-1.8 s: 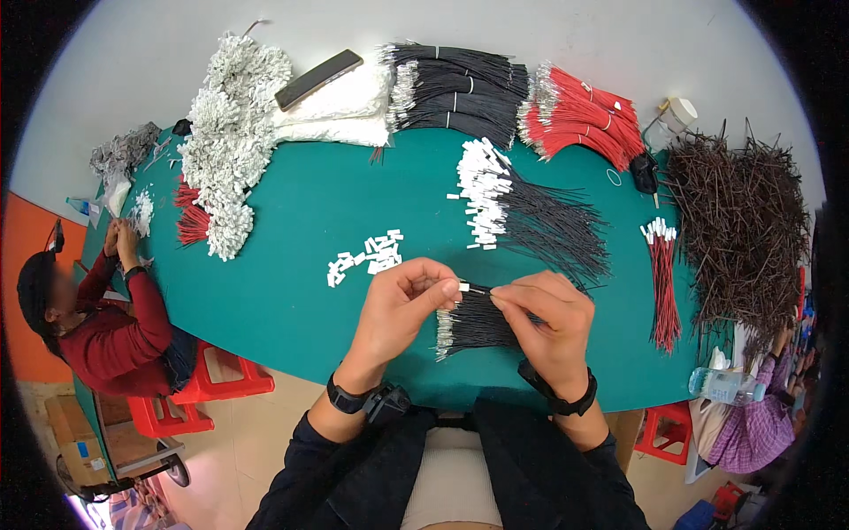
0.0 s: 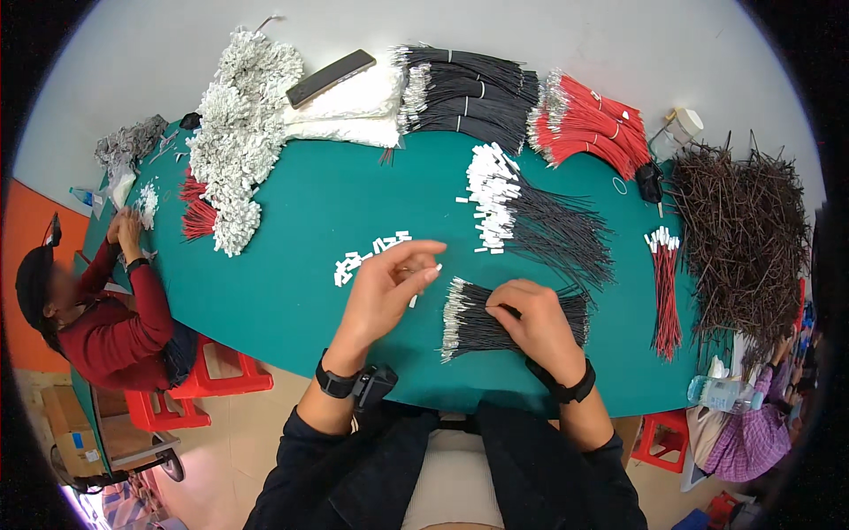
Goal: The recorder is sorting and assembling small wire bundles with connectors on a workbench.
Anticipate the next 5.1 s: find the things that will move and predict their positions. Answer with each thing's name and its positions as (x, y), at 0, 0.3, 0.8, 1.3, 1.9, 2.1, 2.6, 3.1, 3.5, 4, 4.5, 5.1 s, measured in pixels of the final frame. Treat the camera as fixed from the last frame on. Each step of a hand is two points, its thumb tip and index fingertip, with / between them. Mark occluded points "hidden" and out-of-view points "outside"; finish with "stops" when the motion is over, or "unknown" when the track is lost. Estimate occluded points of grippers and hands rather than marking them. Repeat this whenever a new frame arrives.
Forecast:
white plastic connector: (438, 268) (456, 282) (466, 282) (467, 285) (469, 286) (468, 287) (471, 295) (475, 299) hidden hidden hidden hidden
white plastic connector: hidden hidden hidden hidden hidden hidden hidden hidden hidden (422, 304) (447, 292) (464, 296)
left hand: (431, 274)/(432, 267) (446, 271)/(450, 267) (456, 272)/(454, 277) (457, 276)/(452, 280) (461, 289)/(459, 277) (460, 290)/(459, 278) (465, 300)/(463, 287) (469, 302)/(468, 292) (439, 287)/(440, 275) (417, 312)/(422, 293) (433, 285)/(458, 292) (450, 290)/(473, 300)
right hand: (492, 309)/(495, 305) (500, 309)/(501, 302) (501, 301)/(504, 293) (504, 299)/(506, 290) (507, 299)/(510, 290) (505, 301)/(509, 291) (503, 304)/(505, 296) (495, 306)/(497, 300) (519, 262)/(522, 249) (485, 317)/(490, 315) (495, 314)/(495, 308) (507, 310)/(510, 300)

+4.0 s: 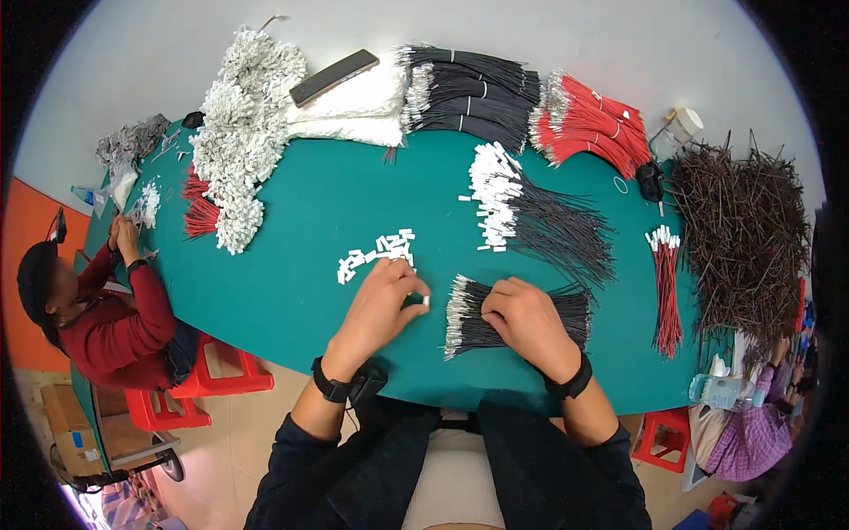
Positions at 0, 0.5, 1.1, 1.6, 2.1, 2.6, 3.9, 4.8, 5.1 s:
white plastic connector: (426, 301) (453, 287) (470, 292) (471, 295) (480, 299) (478, 301) hidden hidden hidden
left hand: (421, 308)/(427, 290) (439, 280)/(463, 288) (455, 285)/(478, 295) (456, 287)/(482, 296) (477, 304)/(477, 300) (472, 303)/(471, 300) (445, 280)/(475, 284) (455, 283)/(483, 292) (455, 288)/(486, 294)
right hand: (489, 314)/(494, 312) (499, 311)/(500, 305) (512, 306)/(516, 296) (511, 303)/(514, 297) (504, 303)/(508, 300) (502, 303)/(504, 298) (508, 313)/(513, 306) stops

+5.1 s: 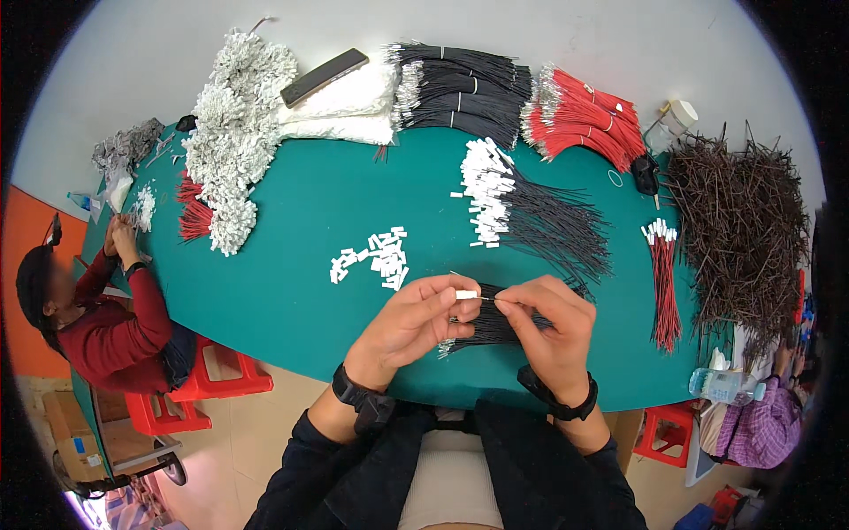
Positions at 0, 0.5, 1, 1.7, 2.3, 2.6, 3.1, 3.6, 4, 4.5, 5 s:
white plastic connector: (466, 294) (472, 303) (475, 306) (492, 248) hidden hidden hidden hidden hidden hidden hidden
black wire with metal terminal: (515, 303) (516, 312) (513, 313) (532, 252) hidden hidden hidden hidden hidden hidden hidden
white plastic connector: hidden hidden hidden hidden hidden (401, 233) (457, 283) (461, 288) (461, 262) (472, 286) (474, 294)
black wire with metal terminal: hidden hidden hidden hidden hidden hidden (513, 307) (512, 304) (512, 280) (508, 297) (507, 301)
left hand: (446, 285)/(477, 291) (457, 297)/(478, 298) (467, 308)/(468, 305) (432, 266)/(430, 256) (399, 232)/(395, 224) (401, 237)/(405, 226) (446, 282)/(453, 272) (452, 289)/(454, 275) (454, 263)/(468, 254) (470, 287)/(486, 282) (473, 301)/(479, 290)
right hand: (502, 304)/(506, 296) (500, 311)/(506, 305) (498, 313)/(501, 308) (518, 263)/(520, 251) (485, 315)/(488, 310) (486, 318)/(490, 312) (500, 306)/(500, 296) (500, 301)/(502, 293) (505, 281)/(508, 273) (488, 291)/(492, 283) (486, 299)/(489, 288)

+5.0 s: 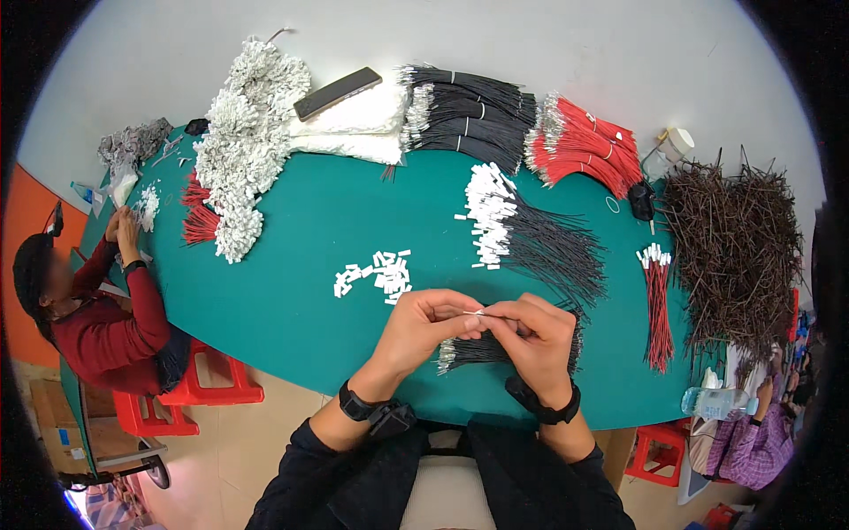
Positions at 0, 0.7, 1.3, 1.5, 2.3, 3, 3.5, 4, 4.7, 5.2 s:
white plastic connector: (475, 313) (465, 310) (463, 299) (464, 301) (471, 313) (472, 315) hidden hidden hidden hidden
left hand: (473, 319)/(480, 309) (459, 308)/(467, 296) (448, 296)/(453, 292) (451, 297)/(453, 295) (461, 313)/(460, 308) (462, 313)/(461, 309) (401, 251)/(397, 244) (415, 252)/(412, 247) (447, 283)/(453, 281) (454, 291)/(460, 286)
right hand: (486, 318)/(490, 307) (500, 316)/(507, 309) (505, 314)/(508, 309) (503, 314)/(505, 308) (499, 316)/(504, 310) (491, 320)/(496, 311) (524, 269)/(527, 256) (483, 329)/(487, 325) (501, 313)/(503, 307) (502, 309)/(507, 304)

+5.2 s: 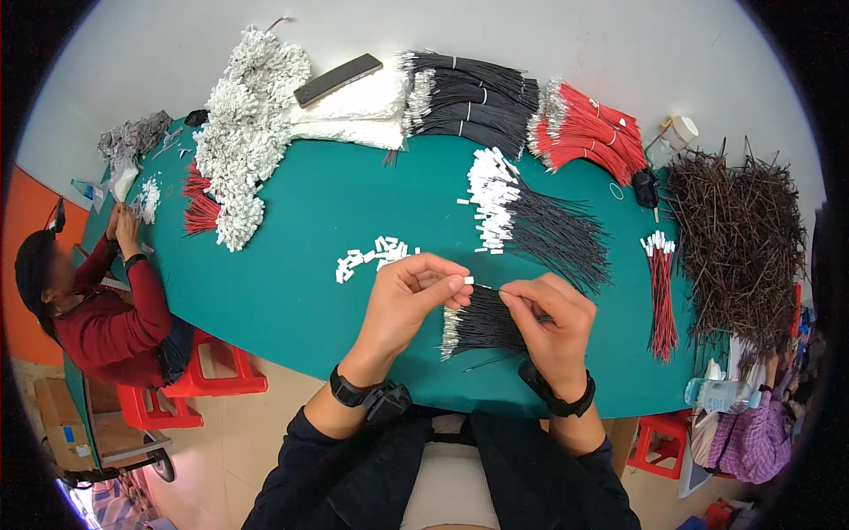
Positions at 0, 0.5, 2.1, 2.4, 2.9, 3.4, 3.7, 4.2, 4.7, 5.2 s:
white plastic connector: (468, 280) hidden (470, 291) (473, 293) (477, 300) (478, 299) hidden hidden hidden hidden
white plastic connector: hidden hidden hidden hidden hidden hidden hidden hidden (426, 258) (456, 274)
black wire with metal terminal: (499, 360) (499, 360) (499, 360) (499, 360) (499, 360) (499, 360) (499, 360) (482, 369) (481, 370) (514, 335)
right hand: (506, 294)/(511, 289) (504, 295)/(511, 289) (499, 303)/(501, 294) (500, 300)/(502, 293) (500, 302)/(503, 295) (499, 299)/(502, 295) (526, 259)/(529, 245) (488, 371)/(492, 365) (492, 369)/(497, 367) (497, 334)/(502, 327)

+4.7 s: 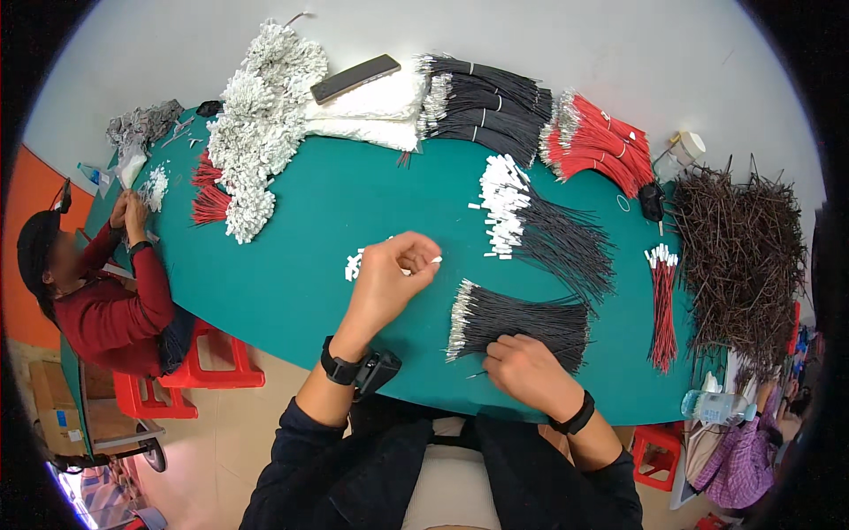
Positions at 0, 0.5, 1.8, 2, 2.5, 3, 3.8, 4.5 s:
white plastic connector: (436, 260) (466, 277) (478, 291) (478, 294) (481, 298) (485, 305) hidden hidden
black wire with metal terminal: (486, 372) (522, 338) (530, 306) (528, 308) (528, 310) (525, 312) hidden hidden
left hand: (435, 264)/(433, 260) (457, 271)/(462, 264) (470, 296)/(473, 283) (468, 296)/(472, 281) (471, 303)/(472, 287) (475, 310)/(477, 299) (435, 269)/(436, 256) (417, 292)/(418, 277)
right hand: (495, 373)/(500, 371) (503, 337)/(508, 330) (515, 308)/(521, 298) (514, 310)/(520, 300) (510, 311)/(515, 302) (509, 312)/(511, 304) (531, 261)/(532, 245) (492, 329)/(498, 325)

